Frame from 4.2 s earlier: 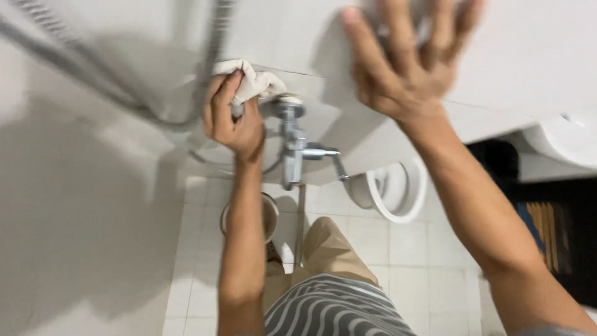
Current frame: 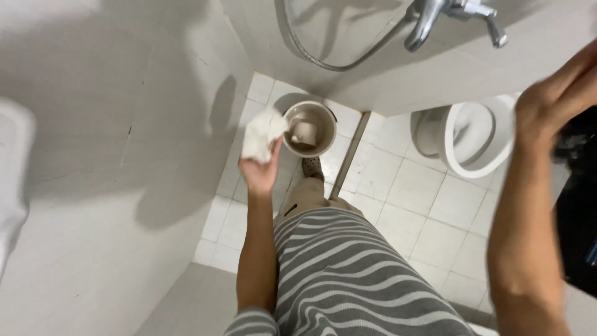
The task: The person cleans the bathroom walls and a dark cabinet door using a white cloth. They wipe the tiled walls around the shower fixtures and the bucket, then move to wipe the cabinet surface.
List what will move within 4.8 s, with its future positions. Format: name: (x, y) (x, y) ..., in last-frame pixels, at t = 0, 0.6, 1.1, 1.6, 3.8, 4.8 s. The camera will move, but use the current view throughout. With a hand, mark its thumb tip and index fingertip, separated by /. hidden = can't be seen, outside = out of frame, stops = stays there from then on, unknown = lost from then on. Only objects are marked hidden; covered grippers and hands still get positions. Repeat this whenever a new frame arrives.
white cloth: (263, 133) (215, 184) (239, 184) (200, 154) hidden hidden
left hand: (246, 139)/(254, 126) (201, 189)/(211, 180) (207, 183)/(231, 173) (184, 143)/(203, 149) unknown

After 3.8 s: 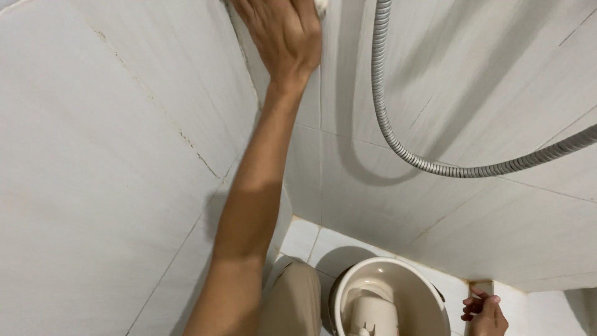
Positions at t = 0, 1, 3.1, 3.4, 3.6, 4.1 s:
right hand: (499, 295)/(473, 289) (535, 230)/(525, 221) unknown

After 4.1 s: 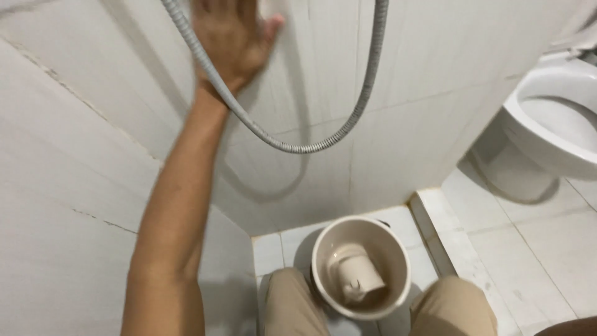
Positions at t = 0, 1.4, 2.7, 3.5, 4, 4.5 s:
white cloth: hidden hidden (188, 169) (224, 204) (223, 184) (237, 160)
left hand: (289, 28)/outside (367, 24)/outside (198, 157)/(164, 165) (215, 196)/(204, 211) (224, 173)/(208, 188) (258, 158)/(219, 155)
right hand: outside/(568, 220) (368, 208)/(353, 209) (370, 206)/(354, 211) (363, 207)/(347, 214) (367, 206)/(349, 212) (361, 206)/(346, 213)

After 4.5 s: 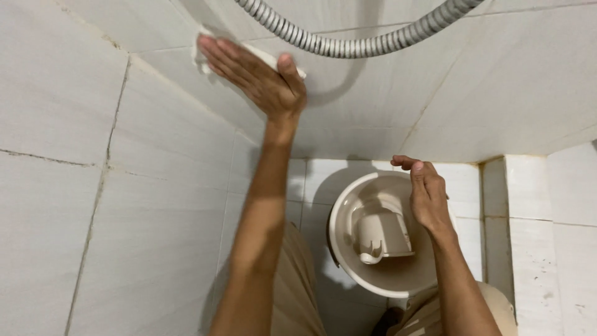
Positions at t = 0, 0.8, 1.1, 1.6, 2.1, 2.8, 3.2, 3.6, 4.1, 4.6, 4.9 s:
white cloth: (247, 58) (287, 85) (301, 36) (363, 113) (408, 2) (420, 97) (449, 95) (480, 93) (577, 5) hidden outside
left hand: (280, 59)/(219, 45) (283, 61)/(256, 80) (348, 39)/(298, 9) (347, 129)/(378, 127) (441, 17)/outside (405, 120)/(438, 112) outside (468, 121)/(512, 106) (545, 76)/outside outside outside
right hand: (419, 162)/(392, 162) (414, 157)/(387, 159) (423, 159)/(393, 161) (444, 165)/(409, 161) (450, 157)/(412, 153) (475, 159)/(429, 155) (497, 158)/(446, 152) (502, 162)/(455, 149) (528, 162)/(513, 140) (588, 163)/(543, 144) (585, 152)/(560, 132)

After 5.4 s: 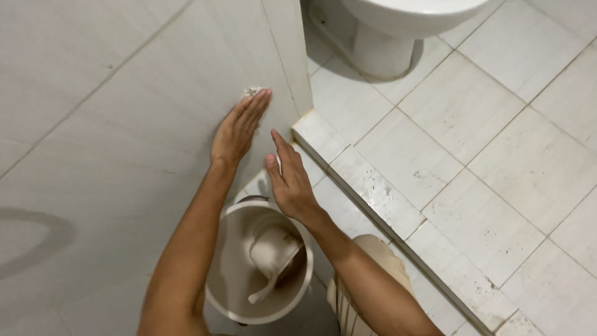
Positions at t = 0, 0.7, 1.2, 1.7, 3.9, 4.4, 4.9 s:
white cloth: (253, 93) (279, 109) (292, 117) (264, 131) hidden hidden outside
left hand: (259, 125)/(269, 100) (291, 57)/(292, 22) (292, 141)/(299, 126) (259, 157)/(272, 140) unknown
right hand: (269, 155)/(273, 132) (294, 183)/(278, 185) (275, 178)/(271, 190) (267, 176)/(260, 182) (226, 210)/(226, 211) (332, 269)/(320, 248) outside

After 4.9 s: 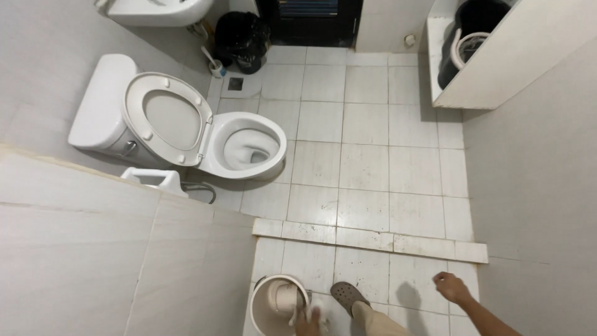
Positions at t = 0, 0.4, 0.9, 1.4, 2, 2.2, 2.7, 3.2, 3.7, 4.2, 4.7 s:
white cloth: (309, 320) (317, 304) outside outside (452, 134) (462, 113) (425, 109) (369, 18) outside outside outside
left hand: (316, 301)/(306, 304) (313, 301)/(306, 281) outside (400, 320)/(409, 321) (434, 116)/(437, 130) (446, 99)/(445, 109) (416, 94)/(409, 114) (358, 5)/(358, 16) outside outside outside
right hand: (433, 278)/(432, 279) (365, 302)/(357, 294) outside (427, 328)/(425, 331) (444, 132)/(448, 141) (449, 114)/(455, 120) (436, 105)/(431, 111) (382, 16)/(381, 20) outside outside outside

